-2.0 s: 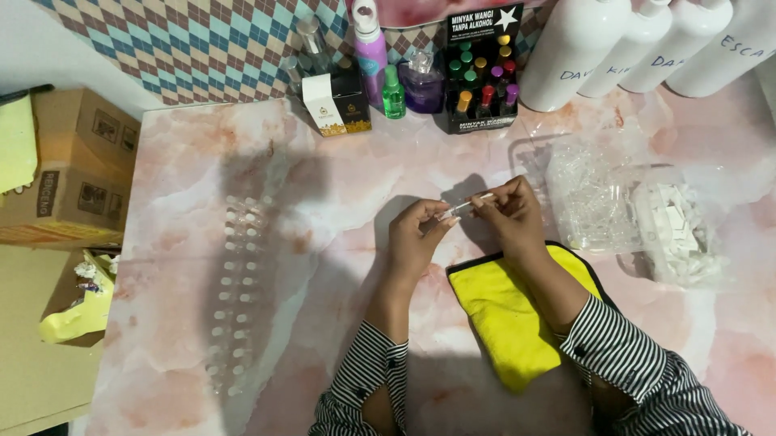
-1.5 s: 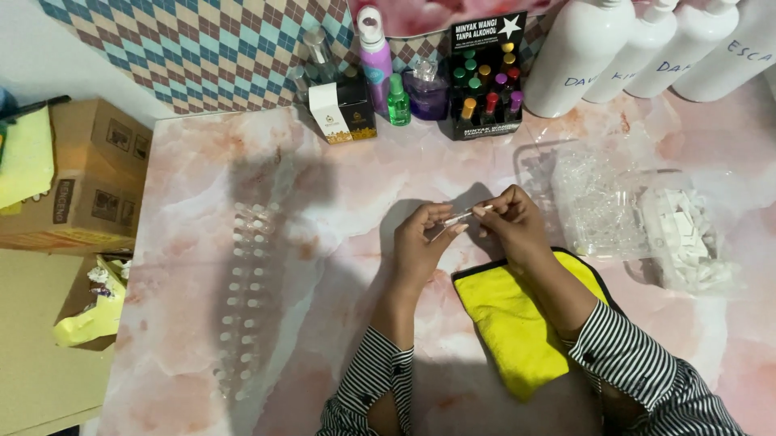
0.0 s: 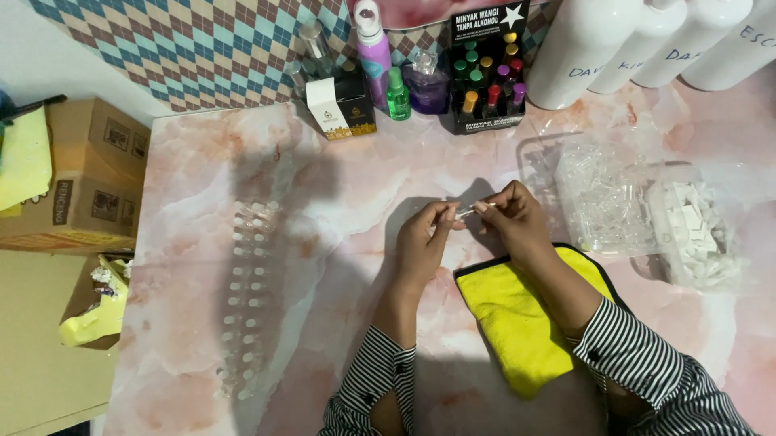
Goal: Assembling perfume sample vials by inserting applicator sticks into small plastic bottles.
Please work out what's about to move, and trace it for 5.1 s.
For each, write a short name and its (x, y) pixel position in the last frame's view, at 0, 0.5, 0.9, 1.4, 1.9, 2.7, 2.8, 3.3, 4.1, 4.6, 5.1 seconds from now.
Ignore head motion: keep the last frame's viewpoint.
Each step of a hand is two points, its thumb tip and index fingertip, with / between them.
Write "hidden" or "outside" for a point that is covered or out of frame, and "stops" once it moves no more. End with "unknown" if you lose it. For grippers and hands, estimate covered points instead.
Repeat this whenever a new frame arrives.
thin white applicator stick: (475, 210) (494, 202) (474, 211) stops
left hand: (451, 212)/(459, 204) (465, 222)/(458, 203) (464, 222)/(456, 204) (466, 223)/(459, 205) (462, 225)/(459, 207) (462, 233)/(462, 217) (463, 233)/(462, 217) (463, 235)/(462, 219) (464, 235)/(461, 219) (465, 237)/(462, 219) (468, 243)/(462, 222)
right hand: (479, 204)/(494, 204) (500, 188)/(514, 194) (479, 202)/(494, 203) (480, 201)/(494, 201) (478, 202)/(491, 203) (473, 209)/(485, 208) (472, 209)/(483, 209) (472, 212)/(481, 211) (470, 214)/(479, 212) (476, 211)/(493, 204) (480, 207)/(494, 200)

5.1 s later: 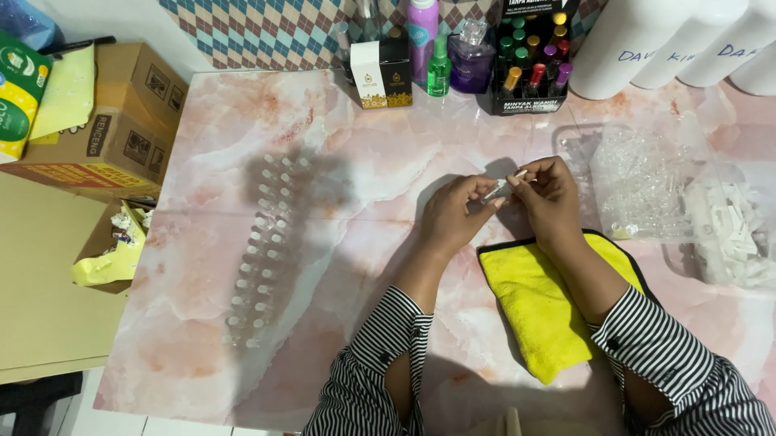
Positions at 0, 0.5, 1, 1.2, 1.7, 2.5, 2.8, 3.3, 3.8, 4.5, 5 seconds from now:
left hand: (497, 207)/(493, 187) (494, 204)/(494, 183) (482, 180)/(492, 179) (481, 181)/(490, 182) (488, 180)/(492, 189) (493, 192)/(493, 182) (487, 183)/(493, 179) (491, 183)/(493, 198) (500, 200)/(495, 189) (502, 195)/(496, 192) (502, 206)/(495, 189)
right hand: (512, 175)/(527, 170) (508, 178)/(523, 171) (510, 176)/(521, 175) (506, 178)/(517, 180) (502, 182)/(505, 177) (506, 177)/(520, 175) (512, 176)/(525, 176) (513, 179)/(525, 179) (513, 179)/(527, 179) (522, 171)/(538, 174) (517, 178)/(530, 180)

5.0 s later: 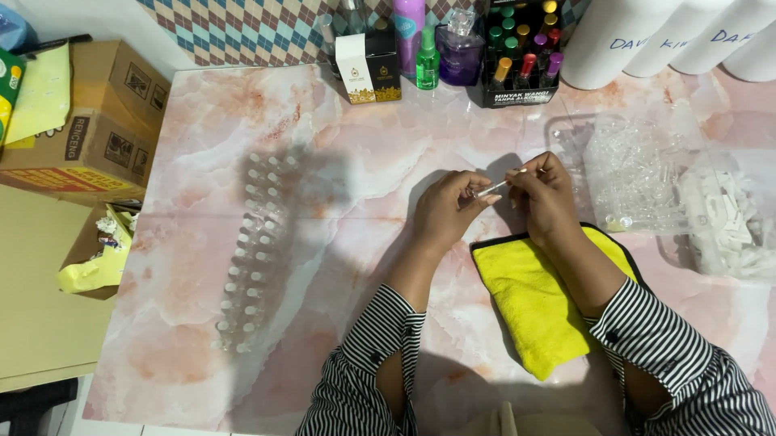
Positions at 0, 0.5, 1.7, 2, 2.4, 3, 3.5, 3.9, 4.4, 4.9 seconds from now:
left hand: (495, 200)/(488, 184) (480, 179)/(487, 179) (495, 201)/(487, 183) (491, 193)/(486, 182) (478, 176)/(485, 174) (489, 191)/(485, 175) (490, 203)/(484, 179) (484, 184)/(487, 173) stops
right hand: (510, 172)/(523, 173) (505, 170)/(518, 175) (510, 164)/(526, 171) (506, 166)/(524, 175) (496, 175)/(513, 178) (495, 174)/(504, 168) (497, 176)/(510, 161) (507, 167)/(525, 163) (500, 173)/(517, 171) (506, 168)/(512, 170)

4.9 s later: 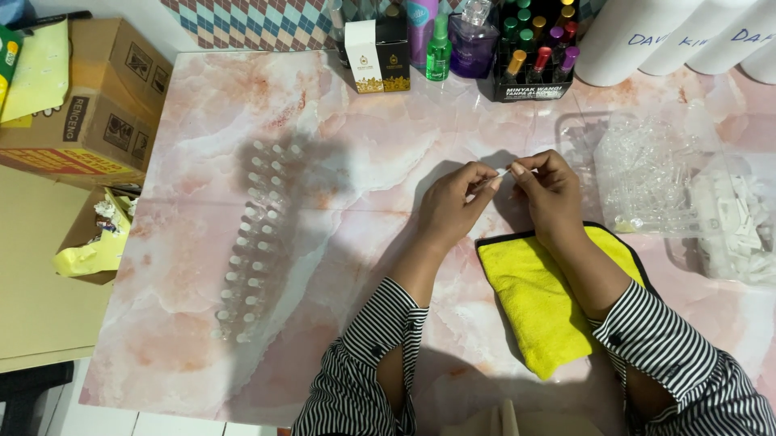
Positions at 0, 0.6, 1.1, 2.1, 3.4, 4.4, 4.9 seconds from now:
left hand: (495, 183)/(497, 176) (494, 183)/(495, 175) (497, 182)/(496, 169) (502, 194)/(496, 178) (503, 195)/(495, 174) (502, 194)/(496, 175) (500, 200)/(496, 178)

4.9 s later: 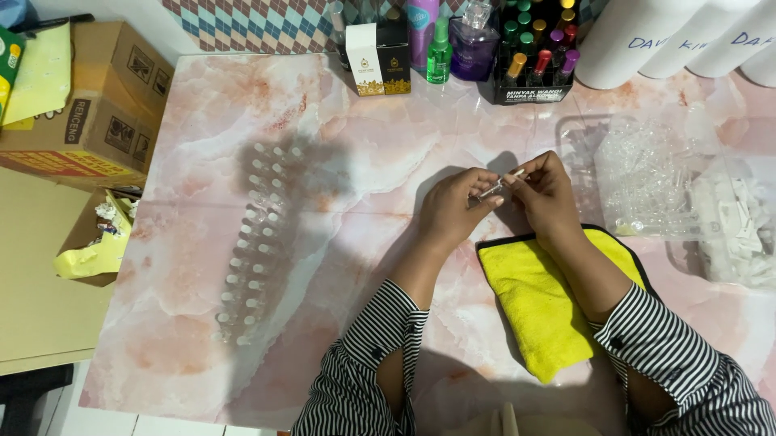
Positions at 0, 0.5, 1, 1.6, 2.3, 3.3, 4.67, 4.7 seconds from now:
left hand: (501, 203)/(497, 181) (496, 204)/(494, 180) (497, 202)/(494, 179) (497, 199)/(496, 181) (484, 175)/(495, 175) (501, 195)/(491, 173) (492, 181)/(494, 174) (492, 181)/(493, 174)

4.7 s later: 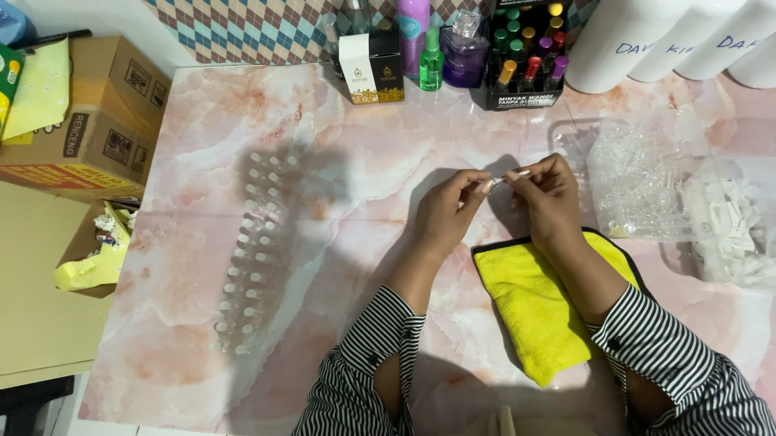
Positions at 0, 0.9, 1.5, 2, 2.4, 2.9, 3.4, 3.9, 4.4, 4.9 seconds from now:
left hand: (486, 185)/(487, 178) (494, 199)/(487, 181) (481, 183)/(488, 179) (482, 182)/(489, 182) (481, 183)/(489, 181) (483, 182)/(486, 179) (486, 188)/(488, 179) (494, 204)/(486, 180) (495, 210)/(487, 183) (485, 188)/(489, 178)
right hand: (509, 174)/(528, 175) (508, 177)/(524, 176) (511, 176)/(528, 176) (525, 169)/(544, 170) (524, 171)/(542, 171) (507, 177)/(522, 176) stops

